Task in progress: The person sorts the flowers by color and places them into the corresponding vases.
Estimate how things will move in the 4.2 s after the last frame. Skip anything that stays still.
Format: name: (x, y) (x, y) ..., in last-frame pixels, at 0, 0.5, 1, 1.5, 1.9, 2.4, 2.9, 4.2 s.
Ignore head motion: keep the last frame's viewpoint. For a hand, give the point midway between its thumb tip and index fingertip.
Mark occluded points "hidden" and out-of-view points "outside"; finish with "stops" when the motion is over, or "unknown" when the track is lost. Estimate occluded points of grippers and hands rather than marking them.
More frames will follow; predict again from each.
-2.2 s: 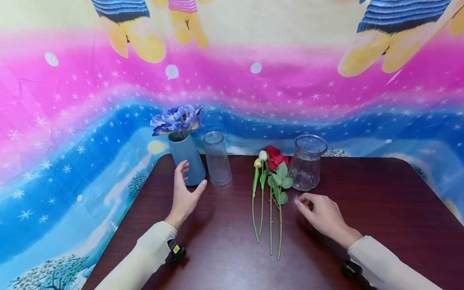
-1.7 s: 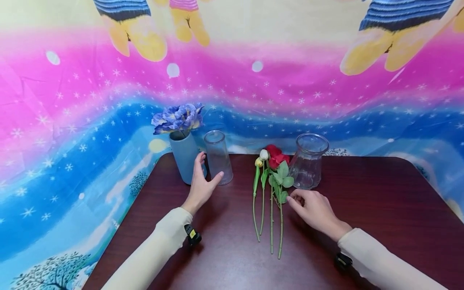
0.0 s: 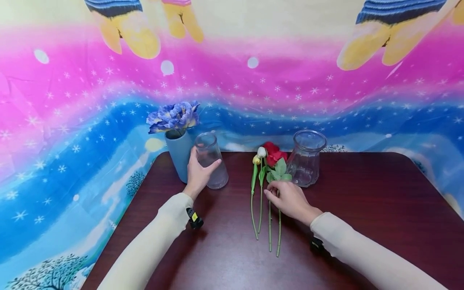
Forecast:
tall narrow clear glass vase: (212, 161) (208, 173) (209, 188) (213, 195) stops
left hand: (213, 151) (210, 164) (212, 181) (215, 187) (218, 188) (203, 175) (200, 168) (202, 173)
right hand: (268, 193) (260, 202) (258, 208) (258, 208) (259, 206) (258, 205) (258, 202) (252, 200)

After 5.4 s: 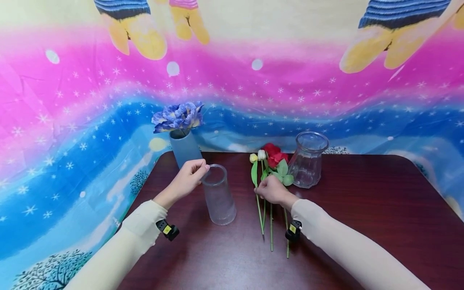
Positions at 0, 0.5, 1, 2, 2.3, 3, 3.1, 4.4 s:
yellow tulip: (257, 193) (255, 191) (252, 180) (245, 134) (241, 124) (225, 128) (223, 130) (212, 157)
right hand: (262, 195) (258, 194) (254, 187) (244, 151) (239, 142) (224, 147) (222, 149) (216, 173)

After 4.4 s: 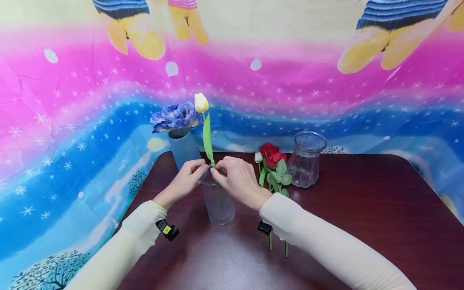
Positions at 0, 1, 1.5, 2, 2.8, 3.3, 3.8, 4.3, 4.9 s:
yellow tulip: (211, 157) (216, 173) stops
white tulip: (261, 181) (261, 181) (261, 181) (261, 181) (261, 181) (261, 181) (261, 181) (263, 191) (264, 193)
right hand: (215, 173) (223, 172) (239, 166) (253, 168) (258, 181) (263, 192) stops

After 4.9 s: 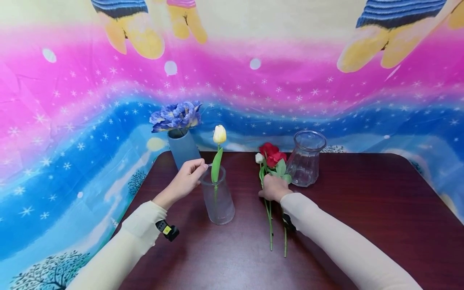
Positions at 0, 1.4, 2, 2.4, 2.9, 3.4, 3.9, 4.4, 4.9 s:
white tulip: (264, 193) (254, 191) (254, 186) (254, 179) (257, 166) (259, 151) (258, 137) (250, 120) (235, 115)
right hand: (266, 194) (260, 191) (257, 189) (257, 182) (259, 170) (258, 160) (254, 150) (244, 137) (228, 133)

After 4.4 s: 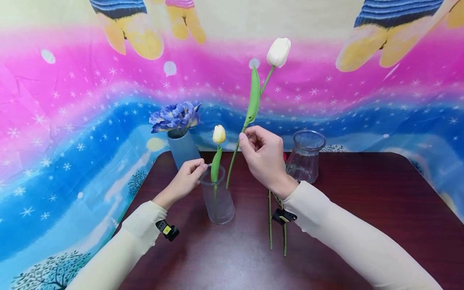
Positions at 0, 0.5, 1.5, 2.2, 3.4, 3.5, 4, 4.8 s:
white tulip: (249, 120) (233, 115) (205, 153) (209, 161) (211, 175) stops
right hand: (243, 137) (227, 133) (209, 169) (213, 175) (238, 175) (241, 176) (255, 177) (265, 179)

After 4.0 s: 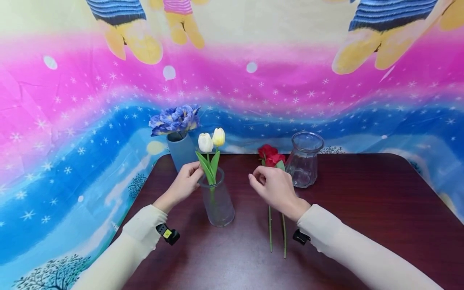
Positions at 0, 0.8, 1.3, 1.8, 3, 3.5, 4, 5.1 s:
tall narrow clear glass vase: (216, 197) (216, 197) (216, 197) (216, 197) (217, 197) (217, 197) (216, 185) (219, 169)
yellow tulip: (214, 174) (214, 174) (214, 174) (214, 174) (214, 174) (216, 174) (213, 160) (216, 146)
white tulip: (210, 177) (210, 177) (210, 177) (210, 177) (211, 177) (212, 177) (210, 163) (213, 149)
left hand: (206, 173) (199, 175) (195, 174) (197, 176) (218, 183) (220, 182) (219, 169) (221, 154)
right hand: (254, 179) (263, 181) (270, 184) (279, 188) (291, 196) (293, 197) stops

